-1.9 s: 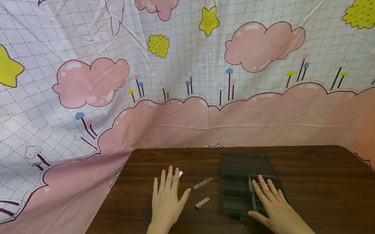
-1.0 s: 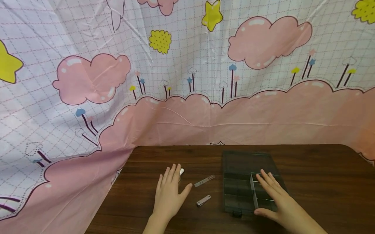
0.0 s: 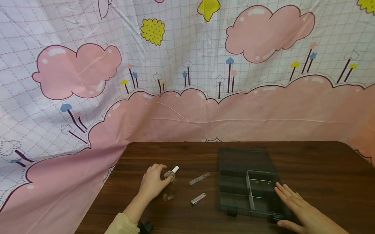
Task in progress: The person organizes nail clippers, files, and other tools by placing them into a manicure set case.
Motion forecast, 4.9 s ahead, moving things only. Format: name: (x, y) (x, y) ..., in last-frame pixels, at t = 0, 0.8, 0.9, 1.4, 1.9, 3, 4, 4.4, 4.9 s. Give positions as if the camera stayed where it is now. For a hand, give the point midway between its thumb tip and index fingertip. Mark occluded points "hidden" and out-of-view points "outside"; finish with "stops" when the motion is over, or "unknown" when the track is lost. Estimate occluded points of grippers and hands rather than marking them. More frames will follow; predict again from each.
clear nail polish bottle with white cap: (171, 174) (170, 173) (170, 173) (171, 174) (171, 173) (196, 167) (235, 190) (238, 195) (238, 197)
left hand: (172, 171) (174, 175) (174, 175) (173, 176) (174, 174) (197, 169) (235, 189) (238, 194) (238, 195)

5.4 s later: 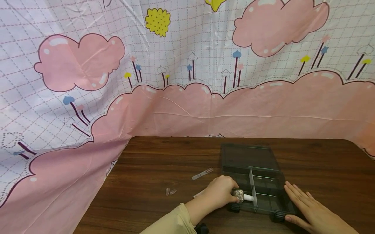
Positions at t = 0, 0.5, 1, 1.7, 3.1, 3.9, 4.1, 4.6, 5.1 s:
clear fake nail tip: (168, 192) (168, 192) (168, 192) hidden (168, 189) (168, 189) (169, 188) (169, 187) (177, 183)
left hand: (240, 194) (239, 195) (240, 191) (196, 175) (173, 187) (172, 189) (172, 187) (172, 186) (180, 182)

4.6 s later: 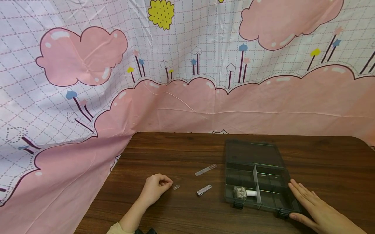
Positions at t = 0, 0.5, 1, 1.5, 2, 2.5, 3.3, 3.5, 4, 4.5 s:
clear fake nail tip: (172, 183) (180, 180) (192, 178) (211, 176) (235, 172) (247, 171) (245, 175) (245, 176) (246, 176) hidden
left hand: (175, 182) (183, 179) (194, 177) (213, 175) (236, 171) (248, 170) (247, 173) stops

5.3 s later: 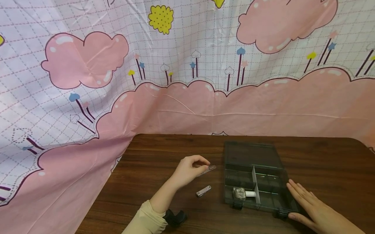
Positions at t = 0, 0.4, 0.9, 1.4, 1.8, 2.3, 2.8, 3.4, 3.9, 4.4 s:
clear fake nail tip: (176, 188) (176, 188) (176, 188) (176, 188) (177, 188) (177, 188) (177, 187) (179, 183) (184, 176) (197, 172)
left hand: (211, 164) (187, 169) (182, 176) (182, 180) (182, 184) (181, 186) (180, 186) (182, 181) (186, 174) (198, 171)

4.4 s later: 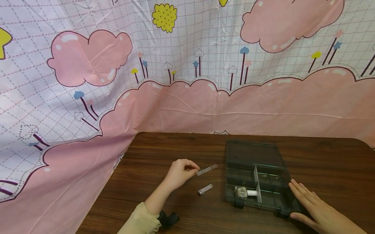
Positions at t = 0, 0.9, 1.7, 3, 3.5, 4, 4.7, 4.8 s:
clear fake nail tip: (199, 170) (232, 169) (246, 171) hidden hidden hidden hidden hidden
left hand: (200, 169) (232, 167) (247, 170) (245, 172) (239, 167) (213, 176) (208, 189) (208, 190)

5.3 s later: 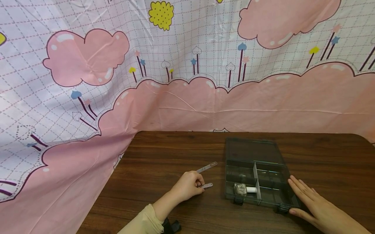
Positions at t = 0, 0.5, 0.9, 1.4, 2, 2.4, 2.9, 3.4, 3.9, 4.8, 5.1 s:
silver nail clipper: (205, 186) (206, 187) (207, 185) (212, 182) (220, 179) (228, 178) (244, 180) (262, 182) (275, 187) (276, 191) hidden
left hand: (205, 187) (204, 186) (207, 185) (211, 182) (219, 179) (226, 178) (243, 180) (259, 183) (273, 188) (275, 194) (274, 194)

